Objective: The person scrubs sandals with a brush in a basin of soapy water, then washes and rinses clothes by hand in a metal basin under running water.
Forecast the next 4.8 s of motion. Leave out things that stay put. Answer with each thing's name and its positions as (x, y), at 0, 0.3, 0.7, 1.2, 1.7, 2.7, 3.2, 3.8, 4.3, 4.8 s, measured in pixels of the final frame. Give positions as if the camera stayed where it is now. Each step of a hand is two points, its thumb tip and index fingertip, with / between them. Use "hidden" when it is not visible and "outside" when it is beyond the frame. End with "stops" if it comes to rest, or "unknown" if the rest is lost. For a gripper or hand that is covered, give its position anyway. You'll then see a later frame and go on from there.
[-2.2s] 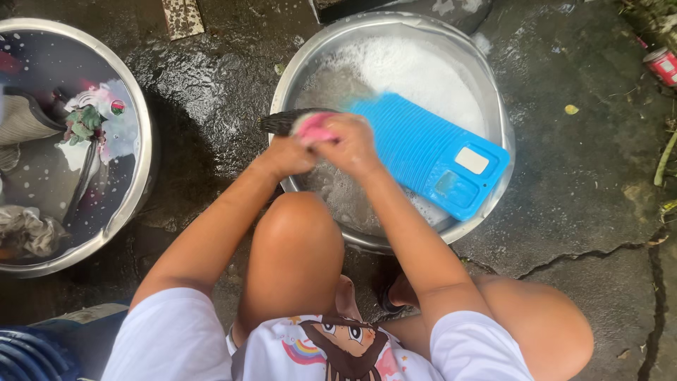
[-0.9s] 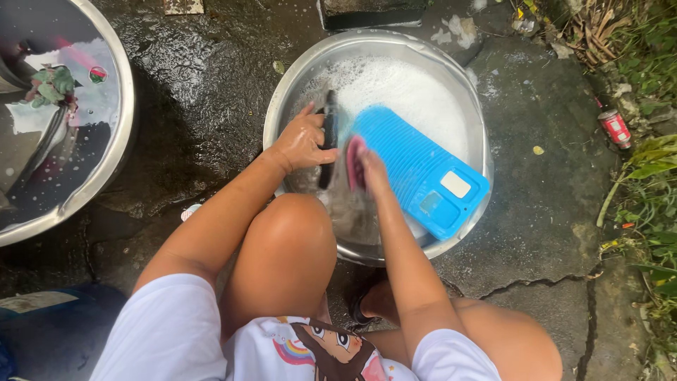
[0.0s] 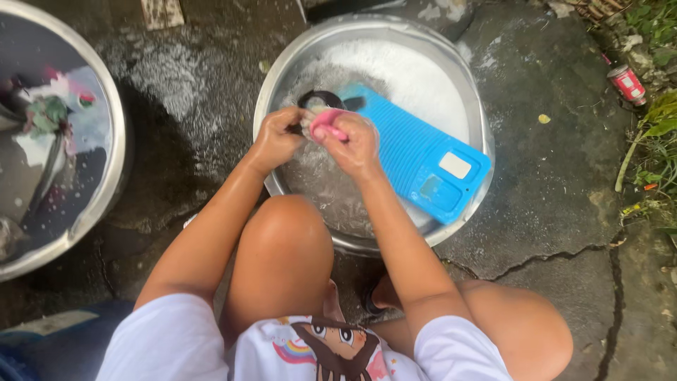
pink scrub brush: (327, 125) (344, 124) (334, 127) (342, 122) (351, 172) (348, 179) (346, 183) (351, 193) (337, 169) (345, 174)
black slide sandal: (323, 107) (309, 123) (305, 117) (269, 126) (207, 106) (177, 120) stops
black slide sandal: hidden hidden hidden (248, 183) (248, 183) (205, 154) (303, 136) (317, 138) (298, 126) (289, 140)
left hand: (308, 137)/(311, 122) (291, 147)/(268, 138) (278, 147)/(262, 141) (237, 153)/(215, 140) (154, 141)/(128, 104) (242, 167)/(229, 154) (327, 172)/(320, 158) (329, 153)/(329, 159) (303, 123)/(308, 132) (299, 136)/(297, 143)
right hand: (320, 134)/(340, 140) (342, 130)/(340, 136) (328, 140)/(348, 145) (339, 131)/(354, 139) (346, 150)/(355, 168) (330, 202)/(333, 202) (330, 181)/(338, 175) (356, 177)/(349, 191) (327, 166)/(340, 158) (349, 171)/(354, 173)

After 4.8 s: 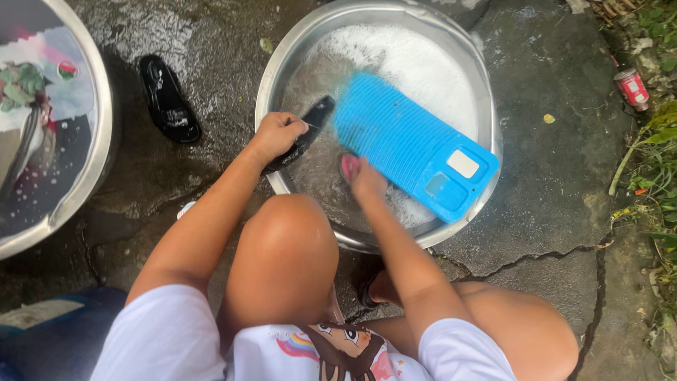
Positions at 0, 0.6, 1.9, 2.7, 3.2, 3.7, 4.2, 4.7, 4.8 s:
pink scrub brush: (349, 167) (356, 128) (360, 117) (341, 174) (346, 107) (346, 181) (479, 171) (455, 140) (434, 113)
black slide sandal: (300, 133) (306, 156) (314, 108) (285, 98) (301, 96) (315, 95) (312, 100) (334, 103) (344, 81)
left hand: (307, 127)/(304, 134) (319, 145)/(319, 143) (335, 113)/(332, 119) (308, 81)/(325, 87) (323, 73)/(360, 86) (302, 71)/(315, 70) (331, 95)/(313, 79) (331, 79)/(328, 78) (345, 58)/(342, 55)
right hand: (354, 165)/(358, 166) (350, 123)/(350, 114) (361, 108)/(363, 101) (341, 170)/(344, 164) (350, 107)/(352, 103) (342, 184)/(342, 176) (474, 163)/(482, 162) (461, 127)/(464, 115) (438, 104)/(451, 90)

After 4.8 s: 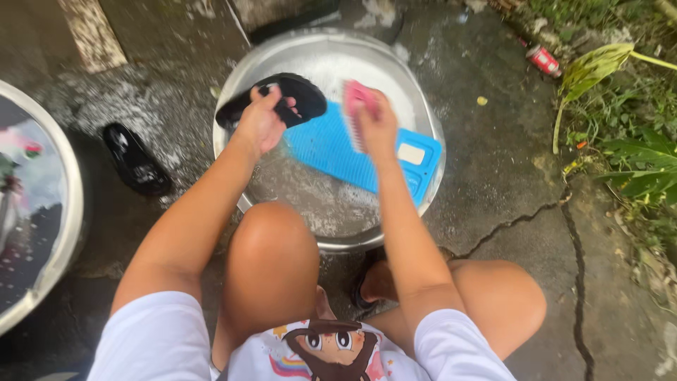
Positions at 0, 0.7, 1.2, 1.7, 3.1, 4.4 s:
pink scrub brush: (359, 111) (342, 103) (262, 100) hidden (345, 134) (286, 112)
black slide sandal: (271, 102) (298, 82) (244, 87) (234, 104) (264, 78) (252, 78)
left hand: (273, 85)/(271, 84) (270, 70)/(267, 73) (263, 76)/(270, 76) (191, 99)/(207, 88) (225, 72)/(232, 59) (261, 75)/(233, 64)
right hand: (359, 103)/(366, 89) (352, 102)/(356, 88) (282, 112)/(280, 91) (311, 215)/(317, 213) (330, 133)/(337, 127) (277, 113)/(285, 104)

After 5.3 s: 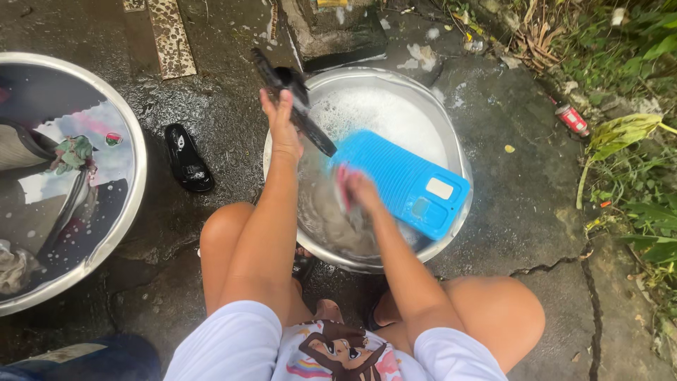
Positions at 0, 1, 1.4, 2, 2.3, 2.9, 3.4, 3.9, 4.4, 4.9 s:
pink scrub brush: (345, 186) (360, 153) (349, 156) (350, 155) (353, 156) (357, 153) (347, 213) (359, 146) stops
left hand: (290, 93)/(262, 87) (312, 105)/(280, 107) (324, 105)/(261, 97) (339, 113)/(278, 97) (339, 111)/(278, 94) (351, 121)/(290, 99) (343, 109)/(278, 99) (346, 112)/(282, 101) (350, 113)/(292, 102) (349, 110)/(290, 98)
right hand: (346, 173)/(340, 179) (358, 151)/(359, 152) (346, 160)/(350, 156) (344, 160)/(346, 163) (350, 159)/(352, 160) (349, 161)/(351, 160) (342, 215)/(339, 213) (356, 147)/(354, 152) (353, 147)/(359, 144) (350, 149)/(359, 150)

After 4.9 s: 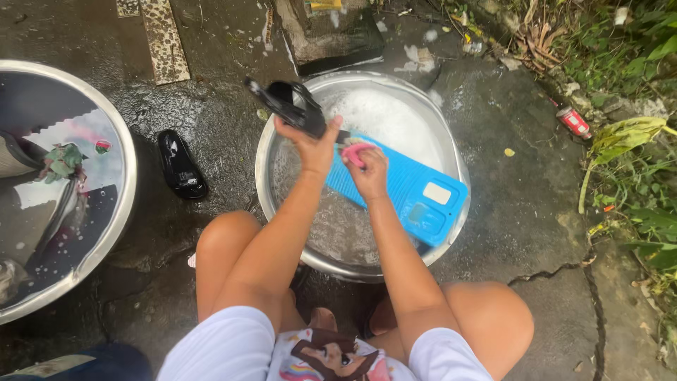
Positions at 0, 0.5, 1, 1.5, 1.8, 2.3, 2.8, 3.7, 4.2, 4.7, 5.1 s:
pink scrub brush: (357, 153) (357, 163) (365, 156) (366, 137) (383, 135) (354, 236) (353, 233) (352, 227) (353, 225) (353, 223) (348, 218)
black slide sandal: (293, 108) (295, 107) (323, 120) (332, 135) (331, 149) (309, 184) (296, 194) (262, 110) (241, 212) (239, 202) (238, 209)
left hand: (340, 117)/(279, 106) (287, 103)/(289, 97) (304, 110)/(335, 117) (321, 145)/(327, 129) (321, 156)/(331, 142) (309, 190)/(291, 183) (302, 204)/(289, 204) (238, 114)/(237, 107) (220, 214)/(212, 210) (244, 213)/(240, 209) (214, 210)/(213, 212)
right hand: (343, 157)/(351, 158) (369, 154)/(359, 162) (360, 154)/(359, 156) (357, 149)/(362, 148) (376, 143)/(376, 145) (346, 225)/(340, 224) (361, 228)/(365, 225) (344, 224)/(347, 215) (339, 228)/(341, 224) (339, 229)/(341, 230) (335, 220)/(341, 221)

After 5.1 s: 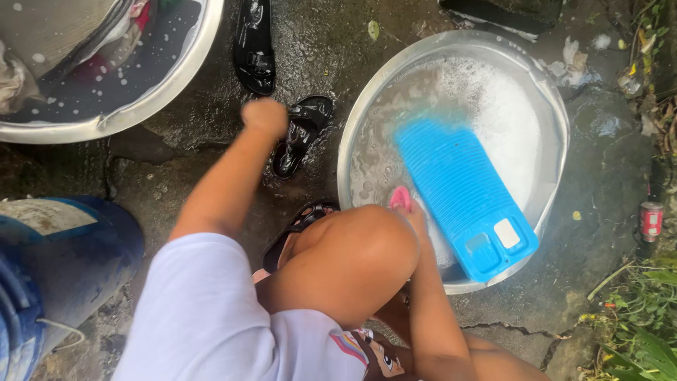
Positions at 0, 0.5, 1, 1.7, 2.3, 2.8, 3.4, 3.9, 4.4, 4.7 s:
pink scrub brush: (400, 200) (496, 179) (511, 164) (511, 164) (511, 164) (511, 164) (511, 164) hidden hidden hidden
black slide sandal: (301, 135) (301, 135) (301, 135) (312, 58) (296, 120) (293, 139) stops
left hand: (275, 121)/(272, 121) (289, 146)/(284, 140) (234, 123)/(217, 104) (317, 83)/(316, 61) (326, 129)/(312, 135) (424, 174)/(425, 178) (418, 144)/(406, 144) (309, 211)/(311, 179) (256, 178)/(234, 144) (278, 184)/(257, 146)
right hand: (395, 205)/(398, 207) (478, 191)/(492, 187) (421, 188)/(428, 182) (418, 200)/(422, 196) (393, 206)/(392, 206) (434, 233)/(425, 231) (465, 187)/(470, 201) (431, 181)/(449, 178) (491, 228)/(509, 199) (479, 220)/(482, 195)

